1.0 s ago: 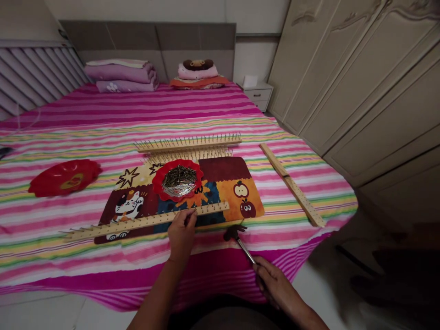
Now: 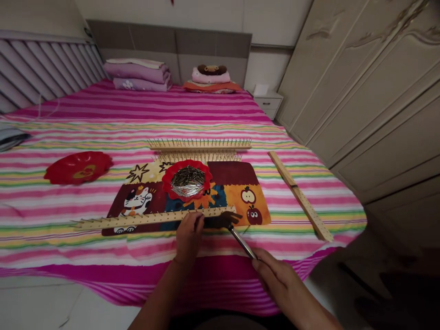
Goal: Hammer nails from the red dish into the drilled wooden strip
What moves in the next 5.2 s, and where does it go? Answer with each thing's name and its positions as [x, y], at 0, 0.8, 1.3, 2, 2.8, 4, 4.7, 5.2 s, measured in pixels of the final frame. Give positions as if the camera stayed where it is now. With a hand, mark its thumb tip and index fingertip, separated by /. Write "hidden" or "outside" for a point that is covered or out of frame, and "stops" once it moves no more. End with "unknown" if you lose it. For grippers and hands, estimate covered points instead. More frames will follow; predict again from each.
claw hammer: [245, 246] [250, 256] [250, 257] [250, 258] [238, 244] [221, 237] [246, 260] [246, 259]
metal nail: hidden hidden [188, 188] [193, 213] [195, 213] [193, 213] hidden hidden
left hand: [202, 217]/[203, 216] [187, 191]/[189, 192] [188, 189]/[185, 191] [194, 214]/[192, 215] [195, 216]/[196, 216] [194, 218]/[196, 219] [186, 191]/[188, 191] [189, 188]/[189, 191]
right hand: [252, 260]/[241, 257] [256, 267]/[252, 275] [256, 267]/[252, 274] [257, 268]/[252, 274] [245, 259]/[235, 257] [230, 249]/[220, 246] [252, 269]/[248, 278] [252, 268]/[248, 275]

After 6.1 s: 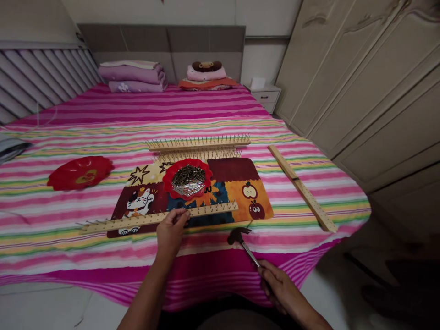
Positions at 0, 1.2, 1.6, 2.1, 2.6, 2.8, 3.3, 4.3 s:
claw hammer: [251, 256] [218, 226] [229, 239] [250, 255] [250, 253] [250, 253] [250, 256] [238, 256]
metal nail: hidden hidden hidden hidden hidden [191, 184] [175, 212] [183, 213]
left hand: [189, 212]/[187, 212] [190, 217]/[192, 215] [190, 216]/[192, 216] [183, 196]/[185, 196] [190, 189]/[192, 193] [190, 186]/[190, 189] [177, 212]/[174, 211] [183, 217]/[183, 216]
right hand: [258, 264]/[254, 270] [224, 239]/[217, 236] [236, 252]/[227, 248] [257, 266]/[251, 271] [256, 263]/[252, 271] [256, 263]/[253, 271] [257, 265]/[251, 268] [245, 269]/[237, 272]

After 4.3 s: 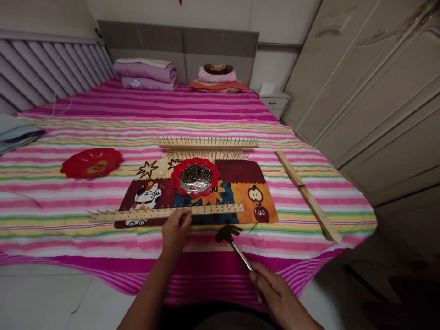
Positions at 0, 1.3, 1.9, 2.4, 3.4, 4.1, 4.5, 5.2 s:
claw hammer: [242, 257] [254, 257] [253, 255] [253, 257] [254, 259] [207, 227] [218, 237] [254, 257]
metal nail: hidden hidden [194, 183] [184, 199] [182, 211] [182, 211] [183, 212] hidden
left hand: [190, 214]/[190, 213] [190, 189]/[192, 188] [193, 185]/[193, 188] [181, 203]/[181, 198] [182, 211]/[179, 211] [182, 215]/[183, 215] [181, 214]/[183, 215] [190, 190]/[192, 190]
right hand: [249, 270]/[240, 273] [259, 267]/[255, 274] [259, 266]/[255, 275] [259, 267]/[255, 274] [258, 268]/[255, 273] [215, 239]/[208, 238] [225, 249]/[216, 242] [260, 268]/[254, 271]

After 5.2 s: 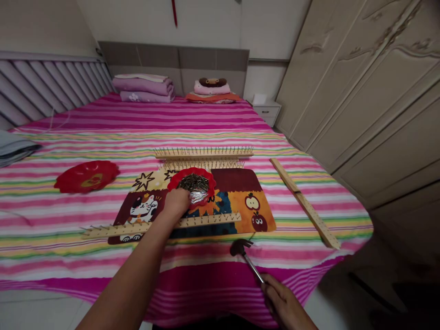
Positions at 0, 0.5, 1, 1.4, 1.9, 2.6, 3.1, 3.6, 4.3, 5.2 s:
claw hammer: [254, 269] [253, 268] [254, 269] [254, 269] [246, 272] [195, 245] [219, 271] [239, 293] [260, 275] [260, 271]
drilled wooden strip: [164, 225] [164, 225] [164, 225] [164, 225] [164, 225] [164, 225] [164, 225] [186, 223] [224, 217] [224, 217]
metal nail: hidden [191, 193] [167, 218] [172, 221] [173, 223] [171, 224] hidden hidden hidden hidden
left hand: [188, 200]/[190, 200] [189, 196]/[189, 195] [167, 220]/[166, 216] [172, 221]/[169, 221] [172, 225]/[174, 226] [170, 228]/[173, 228] [90, 248]/[81, 246] [114, 238]/[113, 233] [147, 223]/[146, 216] [195, 195]/[193, 197]
right hand: [260, 280]/[254, 284] [260, 280]/[256, 285] [260, 281]/[256, 283] [260, 281]/[255, 280] [253, 284]/[243, 281] [202, 258]/[194, 247] unknown

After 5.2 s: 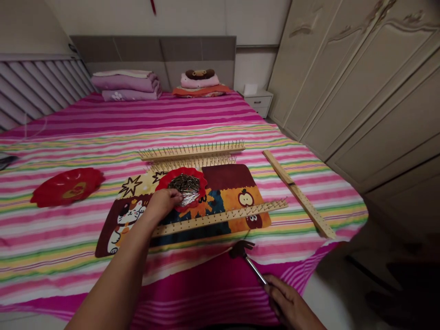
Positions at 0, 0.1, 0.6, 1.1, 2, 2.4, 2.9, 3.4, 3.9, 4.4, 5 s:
claw hammer: [256, 270] [256, 271] [255, 272] [257, 273] [258, 274] [254, 242] [255, 262] [253, 267] stops
metal nail: [181, 195] [185, 196] [211, 209] [219, 217] [220, 216] [221, 217] [220, 218] hidden hidden hidden hidden
metal nail: hidden hidden hidden hidden hidden hidden hidden hidden [184, 196] [177, 193] [213, 221]
left hand: [184, 198]/[183, 200] [187, 196]/[185, 197] [210, 210]/[207, 210] [219, 218]/[220, 217] [220, 219]/[222, 218] [221, 220]/[224, 220] [220, 223]/[223, 221] [179, 201]/[181, 201] [183, 197]/[183, 200] [176, 194]/[175, 195] [214, 223]/[213, 222]
right hand: [263, 282]/[258, 288] [263, 283]/[259, 287] [261, 283]/[260, 290] [263, 284]/[261, 291] [262, 287]/[257, 291] [261, 261]/[251, 247] [264, 282]/[250, 265] [259, 282]/[252, 280] [259, 281]/[254, 283] [258, 280]/[255, 283] [259, 281]/[257, 286]

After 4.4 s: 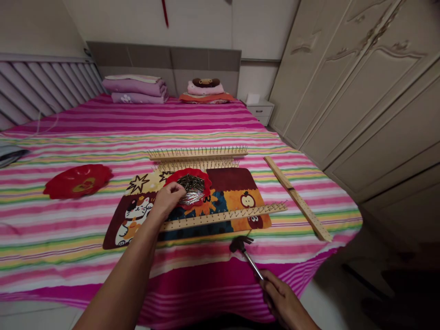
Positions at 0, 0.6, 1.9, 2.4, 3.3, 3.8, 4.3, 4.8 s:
claw hammer: [252, 264] [254, 266] [256, 269] [254, 248] [255, 268] stops
metal nail: [185, 191] [218, 218] [218, 216] [219, 218] hidden hidden hidden hidden
metal nail: hidden hidden hidden hidden hidden hidden [195, 196] [209, 217]
left hand: [185, 191]/[183, 192] [220, 219]/[218, 219] [218, 217]/[218, 217] [218, 218]/[221, 220] [194, 205]/[196, 205] [185, 201]/[187, 204] [197, 200]/[194, 197] [209, 220]/[208, 216]
right hand: [259, 277]/[255, 280] [260, 278]/[257, 284] [261, 278]/[256, 281] [263, 267]/[252, 259] [261, 282]/[252, 275] [261, 279]/[252, 274] [261, 278]/[255, 281] [261, 278]/[257, 283]

